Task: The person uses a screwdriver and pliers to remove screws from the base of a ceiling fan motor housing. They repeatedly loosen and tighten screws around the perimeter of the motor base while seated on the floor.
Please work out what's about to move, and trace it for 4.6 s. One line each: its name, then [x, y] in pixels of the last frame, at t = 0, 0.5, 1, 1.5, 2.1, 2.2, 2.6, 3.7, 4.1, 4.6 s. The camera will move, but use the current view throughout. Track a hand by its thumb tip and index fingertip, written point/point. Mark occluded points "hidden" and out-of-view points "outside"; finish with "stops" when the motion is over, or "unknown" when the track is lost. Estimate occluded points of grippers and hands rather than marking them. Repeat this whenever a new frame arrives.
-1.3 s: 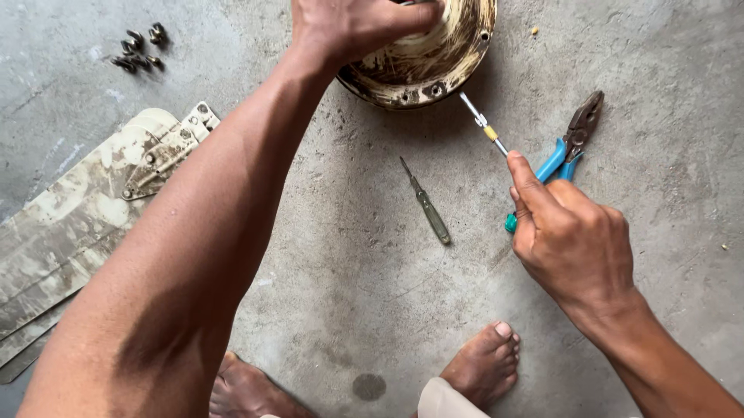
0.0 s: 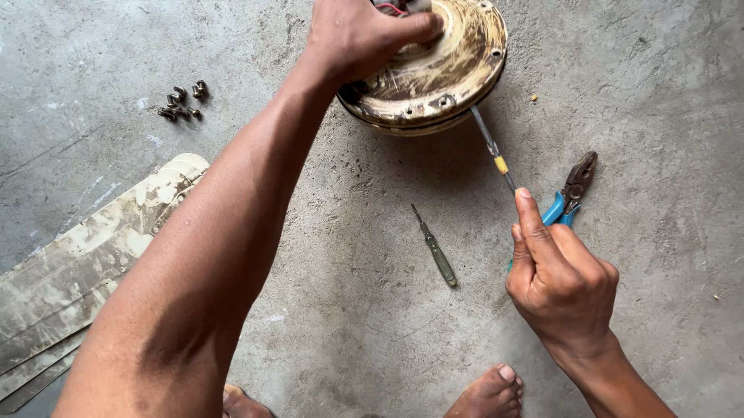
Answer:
worn cream ceiling fan motor housing: [423, 60] [421, 52] [418, 56] [414, 77] [414, 78] [411, 77] [409, 72] [395, 113] [394, 117] [399, 133]
long purple-handled screwdriver: [514, 189] [508, 169] [420, 120] [519, 167] [500, 200] [503, 198] [505, 187] [470, 96] [534, 190] [507, 229]
left hand: [431, 28]/[412, 15] [425, 8]/[410, 8] [423, 5]/[401, 1] [436, 50]/[416, 19] [441, 83]/[374, 57] [425, 74]/[364, 55] [402, 96]/[370, 14] [414, 151]/[364, 46] [439, 139]/[345, 58] [419, 196]/[409, 158]
right hand: [515, 227]/[518, 191] [509, 207]/[516, 173] [448, 152]/[450, 116] [516, 204]/[523, 171] [504, 222]/[503, 197] [508, 219]/[506, 196] [506, 204]/[505, 180] [470, 111]/[466, 100] [538, 219]/[540, 197] [512, 246]/[518, 226]

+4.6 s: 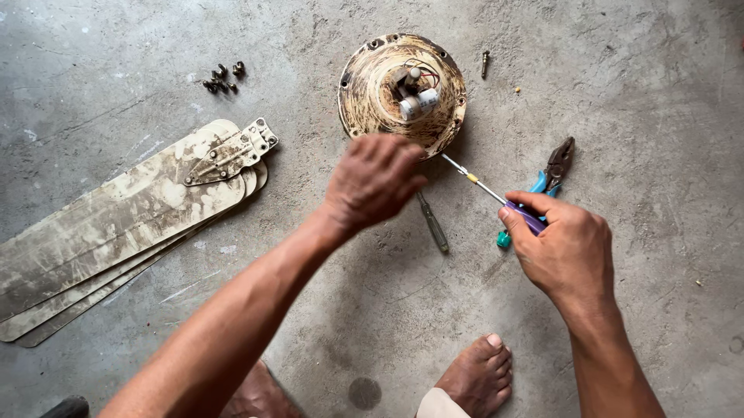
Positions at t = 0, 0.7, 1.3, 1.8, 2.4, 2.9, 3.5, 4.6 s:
long purple-handled screwdriver: [500, 200] [510, 204] [513, 199] [515, 177] [512, 175] [504, 177] [511, 160] [488, 150]
blue-handled pliers: [544, 188] [544, 188] [570, 207] [639, 248] [655, 238] [590, 234] [742, 386] [721, 370]
left hand: [425, 178]/[418, 145] [485, 200]/[496, 187] [489, 189]/[504, 181] [488, 173]/[505, 164] [487, 170]/[503, 164] [485, 166]/[500, 160] [479, 157]/[499, 151] [464, 152]/[483, 144]
right hand: [504, 213]/[510, 199] [585, 180]/[595, 181] [550, 233]/[543, 223] [553, 275]/[588, 256] [583, 274]/[619, 261] [535, 276]/[562, 265] [650, 293]/[630, 255] [659, 295]/[650, 267]

